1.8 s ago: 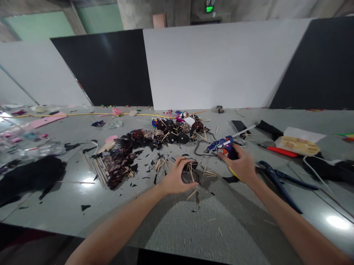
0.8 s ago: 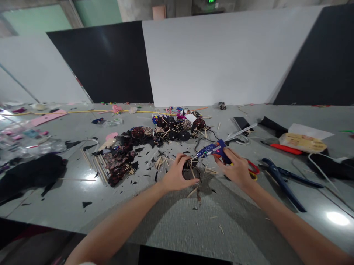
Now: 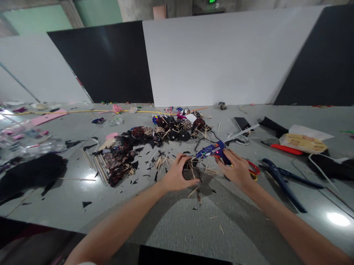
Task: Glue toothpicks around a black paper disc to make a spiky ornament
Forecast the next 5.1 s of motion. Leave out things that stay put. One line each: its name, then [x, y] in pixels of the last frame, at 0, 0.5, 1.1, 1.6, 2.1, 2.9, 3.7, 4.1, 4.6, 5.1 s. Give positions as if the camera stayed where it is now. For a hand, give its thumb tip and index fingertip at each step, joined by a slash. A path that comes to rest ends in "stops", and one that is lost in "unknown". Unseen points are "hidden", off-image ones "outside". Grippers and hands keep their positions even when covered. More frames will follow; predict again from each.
blue hot glue gun: [212, 150] [212, 150] [212, 150] [212, 150] [212, 150] [215, 148] [227, 142] [225, 145] stops
black paper disc with toothpick spokes: [191, 168] [191, 168] [191, 168] [191, 168] [190, 166] [184, 157] [185, 158] [185, 159] [187, 160] [188, 160]
left hand: [199, 182]/[194, 159] [199, 182]/[193, 159] [199, 181]/[194, 159] [198, 181]/[193, 159] [198, 179]/[192, 157] [189, 164]/[182, 151] [191, 166]/[184, 152] [192, 168]/[184, 153] [193, 170]/[186, 154] [193, 171]/[187, 155]
right hand: [217, 158]/[217, 151] [218, 158]/[217, 151] [218, 159]/[217, 152] [218, 159]/[218, 152] [218, 158]/[217, 151] [219, 156]/[219, 149] [221, 149]/[228, 148] [223, 150]/[229, 144] unknown

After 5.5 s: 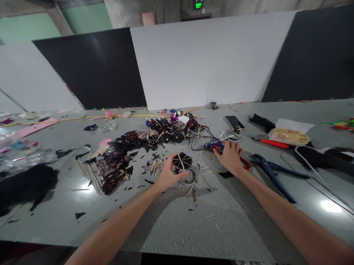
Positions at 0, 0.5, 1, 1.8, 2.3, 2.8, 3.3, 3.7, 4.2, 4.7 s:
black paper disc with toothpick spokes: [181, 162] [182, 163] [182, 163] [184, 165] [186, 169] [187, 171] [186, 169] [187, 171] stops
wooden toothpick: hidden hidden hidden [202, 157] [196, 165] stops
left hand: [188, 173]/[181, 156] [189, 175]/[182, 156] [189, 175]/[182, 157] [190, 178]/[184, 158] [193, 183]/[188, 161] [194, 186]/[191, 163] [193, 184]/[188, 161] [194, 185]/[190, 163] stops
right hand: [215, 149]/[222, 142] [202, 168]/[204, 167] [203, 166]/[205, 167] [205, 159]/[203, 158] [201, 168]/[196, 165] [199, 169]/[194, 167] [202, 167]/[197, 164] [202, 169]/[195, 165] stops

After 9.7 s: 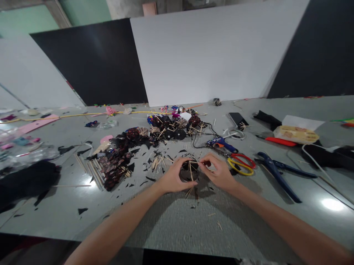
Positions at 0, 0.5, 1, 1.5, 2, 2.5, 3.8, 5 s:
wooden toothpick: [195, 163] [195, 162] [195, 161] [198, 160] [209, 157] [214, 157] hidden hidden
right hand: [200, 164]/[201, 165] [201, 164]/[201, 165] [201, 163]/[200, 164] [202, 162]/[202, 163] [213, 158]/[213, 160] [220, 155]/[218, 155] [203, 165]/[198, 169] [203, 166]/[197, 168]

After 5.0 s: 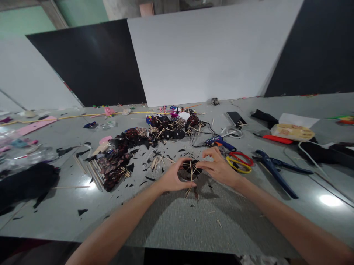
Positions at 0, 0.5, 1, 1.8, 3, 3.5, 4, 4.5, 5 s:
left hand: [196, 187]/[192, 161] [196, 187]/[192, 161] [197, 186]/[191, 159] [196, 182]/[191, 159] [190, 175]/[191, 158] [184, 165]/[190, 161] stops
right hand: [201, 165]/[196, 166] [202, 165]/[195, 167] [200, 167]/[196, 163] [196, 173]/[189, 166] [194, 174]/[186, 166] stops

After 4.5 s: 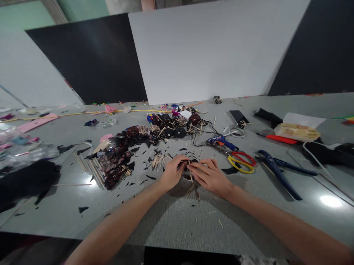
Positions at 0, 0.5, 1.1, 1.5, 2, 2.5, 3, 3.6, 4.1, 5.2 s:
left hand: [185, 162]/[190, 161] [186, 165]/[191, 161] [197, 187]/[193, 159] [198, 188]/[193, 158] [198, 185]/[192, 159] [197, 184]/[193, 159] stops

